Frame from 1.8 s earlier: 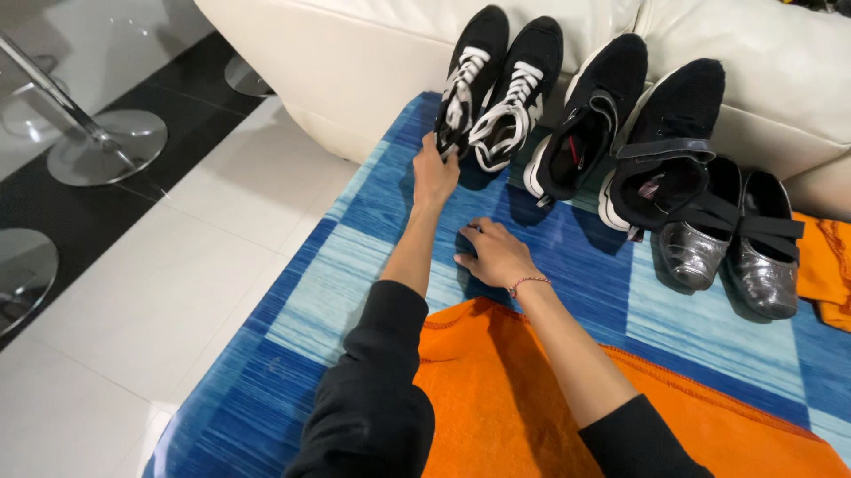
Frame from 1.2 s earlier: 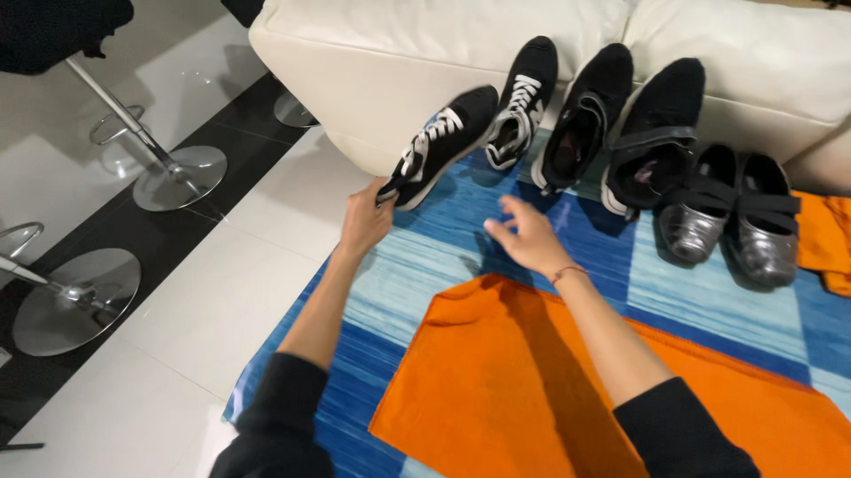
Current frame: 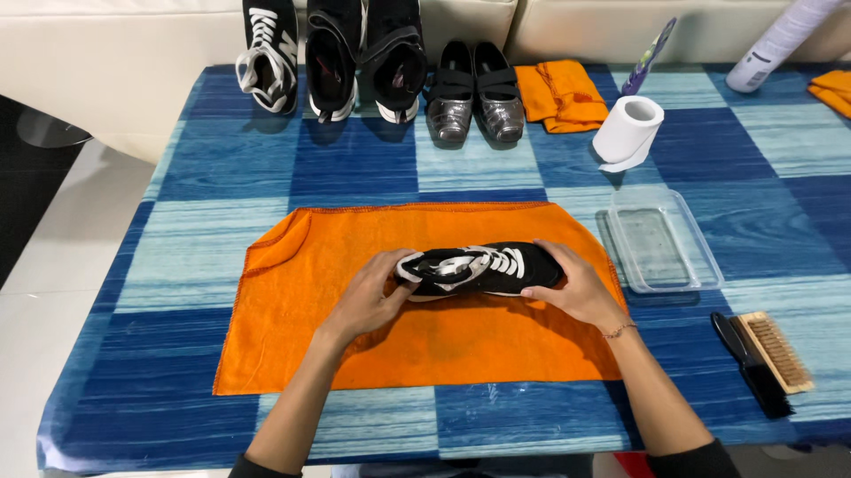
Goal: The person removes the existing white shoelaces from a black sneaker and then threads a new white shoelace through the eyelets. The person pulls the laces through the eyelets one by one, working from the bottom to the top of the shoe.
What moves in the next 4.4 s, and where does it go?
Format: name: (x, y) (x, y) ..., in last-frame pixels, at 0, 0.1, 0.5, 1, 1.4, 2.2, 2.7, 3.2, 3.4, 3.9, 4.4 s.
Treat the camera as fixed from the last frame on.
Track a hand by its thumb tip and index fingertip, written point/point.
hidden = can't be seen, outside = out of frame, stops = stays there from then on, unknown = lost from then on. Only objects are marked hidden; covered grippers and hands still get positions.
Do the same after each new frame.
black sneaker with white trim: (479, 271) (479, 272) (479, 273) (464, 290) stops
white shoelace: (484, 263) (484, 264) (483, 267) (462, 289) (459, 280) (458, 272) (456, 269) (460, 265) (458, 264) (460, 256) (457, 269)
left hand: (415, 288)/(418, 253) (418, 299)/(418, 256) (416, 294)/(415, 255) (432, 233)/(451, 202) (434, 239)/(458, 197) (454, 250)/(451, 246) (443, 244)/(439, 250) (460, 251)/(461, 249) (439, 244)/(437, 244) (391, 241)/(393, 237) (471, 255)/(461, 250)
right hand: (523, 295)/(534, 243) (523, 297)/(533, 242) (523, 299)/(539, 246) (462, 382)/(493, 324) (478, 346)/(490, 319) (467, 259)/(459, 248) (461, 245)/(452, 241) (474, 247)/(456, 218) (481, 241)/(471, 235) (546, 220)/(544, 207) (468, 231)/(462, 184)

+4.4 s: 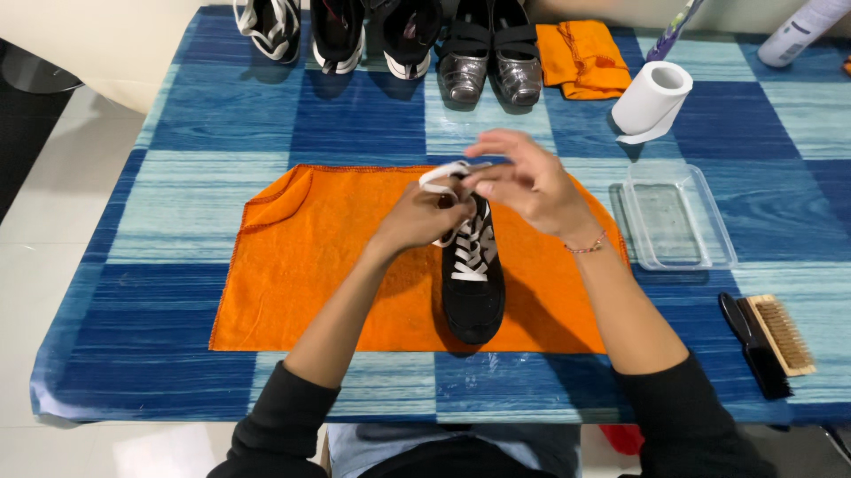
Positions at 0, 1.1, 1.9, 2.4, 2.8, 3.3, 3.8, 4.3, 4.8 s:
left hand: (479, 217)/(469, 212) (428, 203)/(434, 208) (407, 195)/(417, 198) (428, 246)/(395, 247) (418, 238)/(412, 207) (446, 260)/(446, 238) (426, 246)/(419, 254) (414, 257)/(407, 265) (312, 273)/(314, 275)
right hand: (479, 190)/(477, 139) (492, 224)/(460, 218) (501, 197)/(495, 196) (513, 223)/(509, 216) (457, 261)/(490, 248) (447, 305)/(487, 252) (445, 299)/(489, 274) (447, 294)/(488, 259) (454, 292)/(490, 262)

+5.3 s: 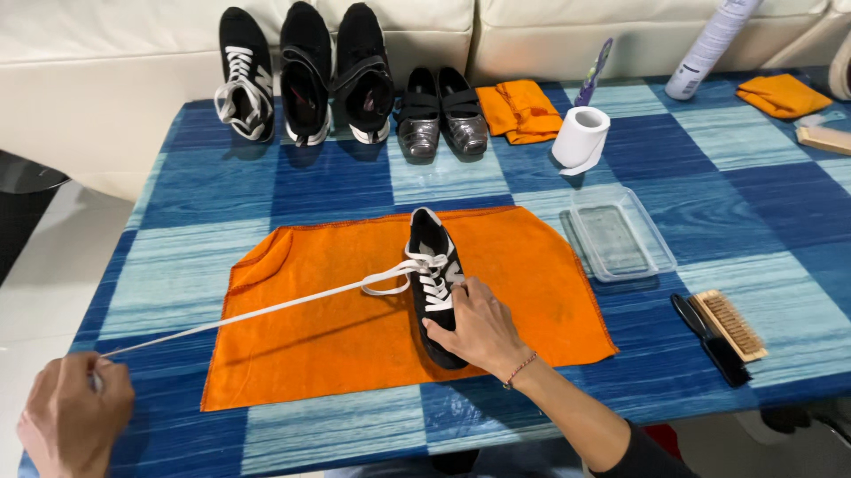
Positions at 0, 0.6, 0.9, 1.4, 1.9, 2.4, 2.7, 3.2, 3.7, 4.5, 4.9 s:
white shoelace: (420, 271) (418, 276) (422, 282) (431, 278) (431, 274) (434, 275) (436, 276) (435, 276) (437, 277) (438, 277) (438, 270)
left hand: (95, 362)/(99, 370) (78, 382)/(83, 386) (293, 322)/(303, 302) (418, 270)/(417, 264) (355, 361)/(355, 357) (405, 273)/(406, 262) (424, 271)/(428, 256) (426, 264)/(432, 234) (420, 262)/(428, 236) (425, 267)/(433, 251) (387, 245)/(391, 231)
right hand: (426, 322)/(457, 305) (426, 323)/(459, 302) (447, 281)/(451, 268) (440, 262)/(437, 260) (444, 261)/(438, 266) (441, 273)/(431, 261) (432, 271)/(448, 260) (440, 269)/(441, 256) (441, 265)/(447, 275) (506, 247)/(502, 207) (537, 221)/(544, 206)

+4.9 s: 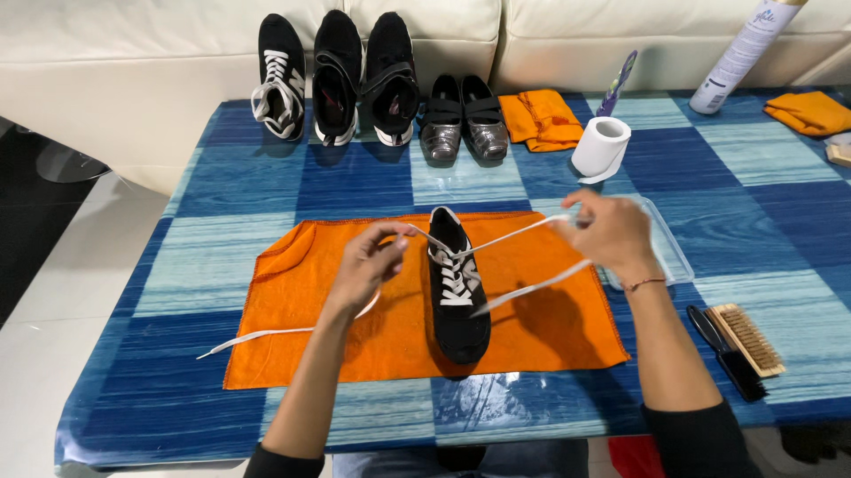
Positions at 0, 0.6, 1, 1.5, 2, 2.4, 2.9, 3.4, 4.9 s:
left hand: (406, 242)/(410, 228) (443, 258)/(445, 254) (449, 268)/(448, 258) (442, 267)/(439, 263) (452, 266)/(446, 266) (451, 261)/(451, 254) (451, 261)/(458, 248) (446, 256)/(452, 248) (389, 245)/(394, 247)
right hand: (554, 226)/(561, 212) (482, 257)/(481, 258) (456, 259)/(451, 255) (465, 256)/(459, 263) (461, 259)/(457, 264) (464, 259)/(459, 263) (458, 266)/(456, 264) (456, 257)/(449, 258) (515, 239)/(531, 242)

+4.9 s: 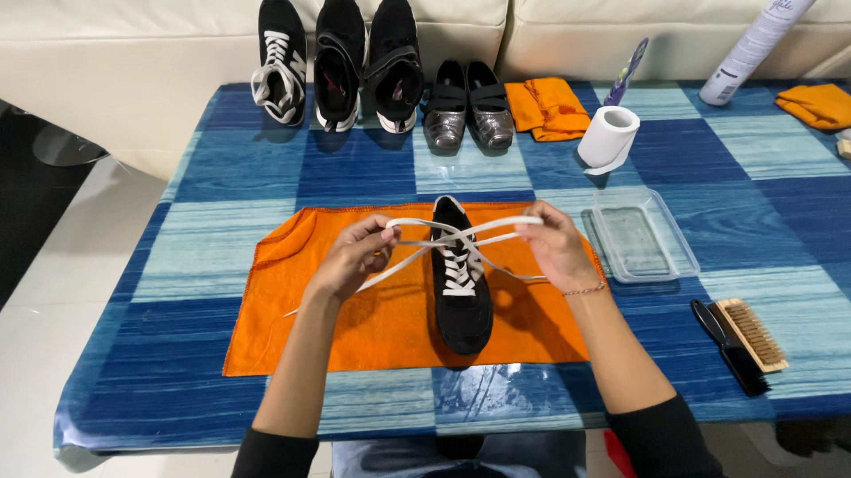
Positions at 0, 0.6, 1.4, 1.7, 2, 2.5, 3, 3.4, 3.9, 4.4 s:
white shoelace: (456, 248) (454, 250) (456, 265) (456, 261) (458, 261) (458, 258) (456, 266) stops
left hand: (391, 232)/(396, 234) (328, 238)/(354, 236) (303, 272)/(311, 289) (246, 271)/(260, 293) (297, 287)/(284, 307) (279, 292)/(280, 293) (415, 258)/(410, 238) (436, 251)/(433, 235) (455, 286)/(454, 237) (455, 285)/(452, 238)
right hand: (518, 227)/(534, 231) (598, 220)/(584, 226) (586, 250)/(594, 265) (640, 217)/(647, 251) (616, 247)/(613, 260) (628, 252)/(629, 271) (479, 256)/(479, 239) (476, 254)/(471, 236) (450, 254)/(453, 255) (456, 255)/(459, 255)

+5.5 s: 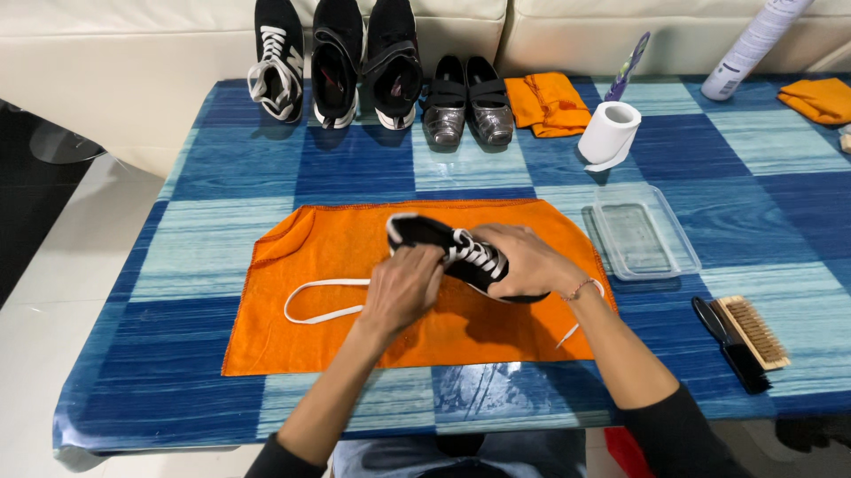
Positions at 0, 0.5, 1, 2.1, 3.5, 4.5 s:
black sneaker with white trim: (465, 259) (454, 274) stops
white shoelace: (472, 252) (464, 267) (451, 263) (447, 263) (469, 264) (465, 262)
left hand: (436, 266)/(440, 260) (431, 290)/(436, 281) (437, 280)/(434, 270) (443, 273)/(435, 269) (440, 273)/(434, 266) (433, 274)/(431, 269)
right hand: (489, 293)/(466, 237) (484, 301)/(458, 261) (466, 271)/(460, 258) (454, 274)/(459, 273) (498, 267)/(504, 260) (472, 281)/(482, 269)

